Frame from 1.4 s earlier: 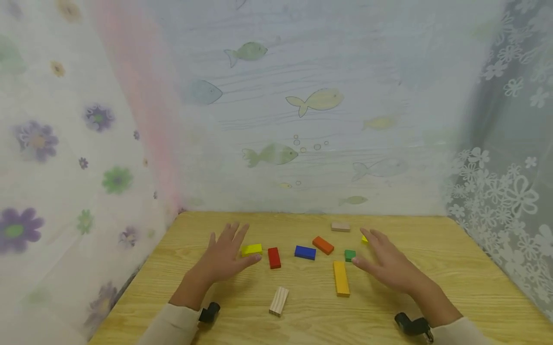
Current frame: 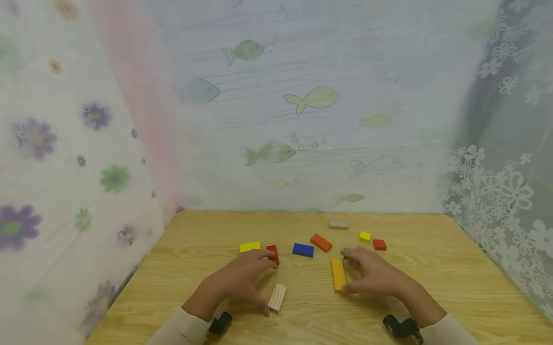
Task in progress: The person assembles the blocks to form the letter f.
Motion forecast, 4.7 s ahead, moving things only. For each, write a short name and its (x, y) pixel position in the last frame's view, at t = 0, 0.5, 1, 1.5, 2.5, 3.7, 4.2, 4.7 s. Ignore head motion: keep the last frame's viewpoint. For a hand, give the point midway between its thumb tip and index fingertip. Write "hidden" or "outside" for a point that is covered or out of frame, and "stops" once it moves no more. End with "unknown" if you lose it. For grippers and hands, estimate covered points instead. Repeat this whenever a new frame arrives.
natural wood striped block: (277, 298) (277, 298) (278, 299) (281, 299) (294, 306) (306, 314) stops
long yellow-orange block: (339, 275) (339, 275) (338, 274) (335, 274) (322, 276) (308, 280) stops
left hand: (273, 288) (271, 298) (274, 300) (276, 301) (288, 310) (301, 318) stops
right hand: (337, 269) (337, 273) (338, 273) (335, 273) (322, 275) (309, 278) stops

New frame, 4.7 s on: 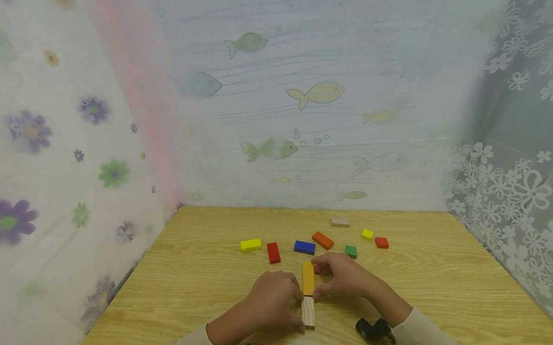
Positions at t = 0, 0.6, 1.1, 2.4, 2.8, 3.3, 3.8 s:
blue rectangular block: (304, 247) (304, 247) (304, 247) (304, 247) (304, 247) (312, 250) (326, 253)
right hand: (308, 277) (306, 278) (306, 278) (299, 278) (300, 267) (309, 262) (324, 266)

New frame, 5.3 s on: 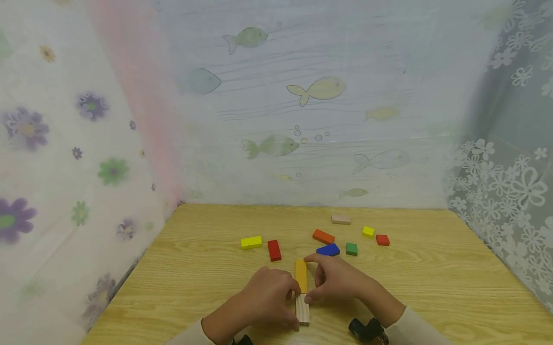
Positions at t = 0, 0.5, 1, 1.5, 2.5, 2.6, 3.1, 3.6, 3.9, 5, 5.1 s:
red rectangular block: (274, 250) (274, 250) (274, 250) (274, 250) (274, 250) (274, 250) (274, 250) (275, 250) (275, 250) (292, 238) (293, 240)
left hand: (299, 314) (296, 303) (288, 288) (292, 286) (276, 255) (275, 252) (269, 250) (271, 252) (271, 252) (288, 239) (289, 240)

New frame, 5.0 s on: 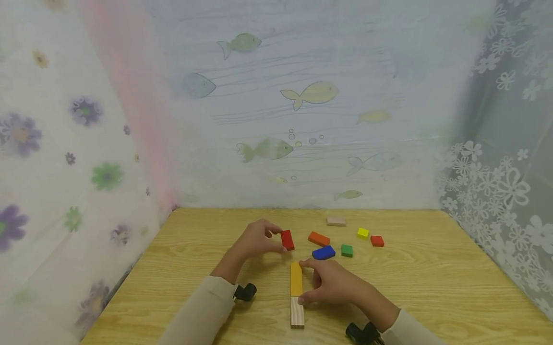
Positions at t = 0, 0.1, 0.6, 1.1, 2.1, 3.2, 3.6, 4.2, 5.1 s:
red rectangular block: (288, 241) (289, 242) (294, 246) (295, 249) stops
left hand: (284, 241) (285, 243) (290, 246) stops

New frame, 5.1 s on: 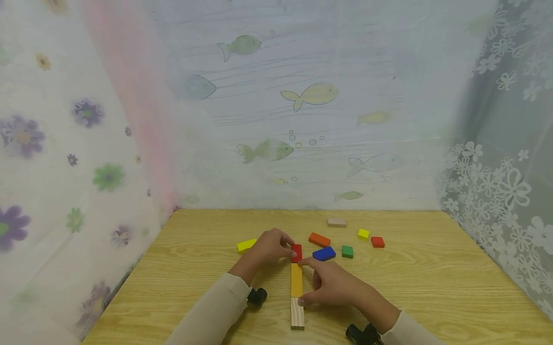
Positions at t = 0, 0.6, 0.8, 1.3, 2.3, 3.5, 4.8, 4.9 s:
left hand: (293, 251) (293, 251) (292, 251) (293, 252) (293, 252) (294, 263) stops
right hand: (295, 282) (295, 282) (295, 282) (295, 283) (295, 281) (295, 281) (299, 268) (301, 263)

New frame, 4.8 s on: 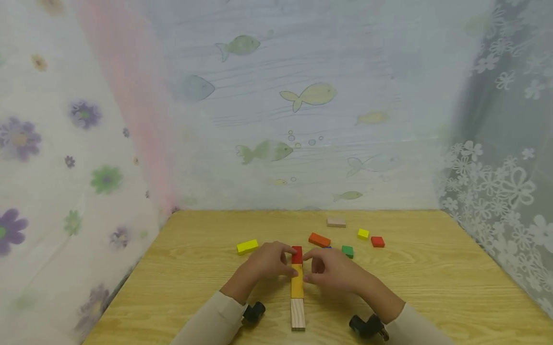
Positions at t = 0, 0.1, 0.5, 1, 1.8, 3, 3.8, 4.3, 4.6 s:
blue rectangular block: (324, 254) (324, 254) (324, 254) (324, 254) (322, 257) (321, 252) (313, 251) stops
right hand: (299, 269) (302, 264) (318, 246) (324, 253) (326, 257) (326, 253) (317, 251) (319, 255) (319, 256)

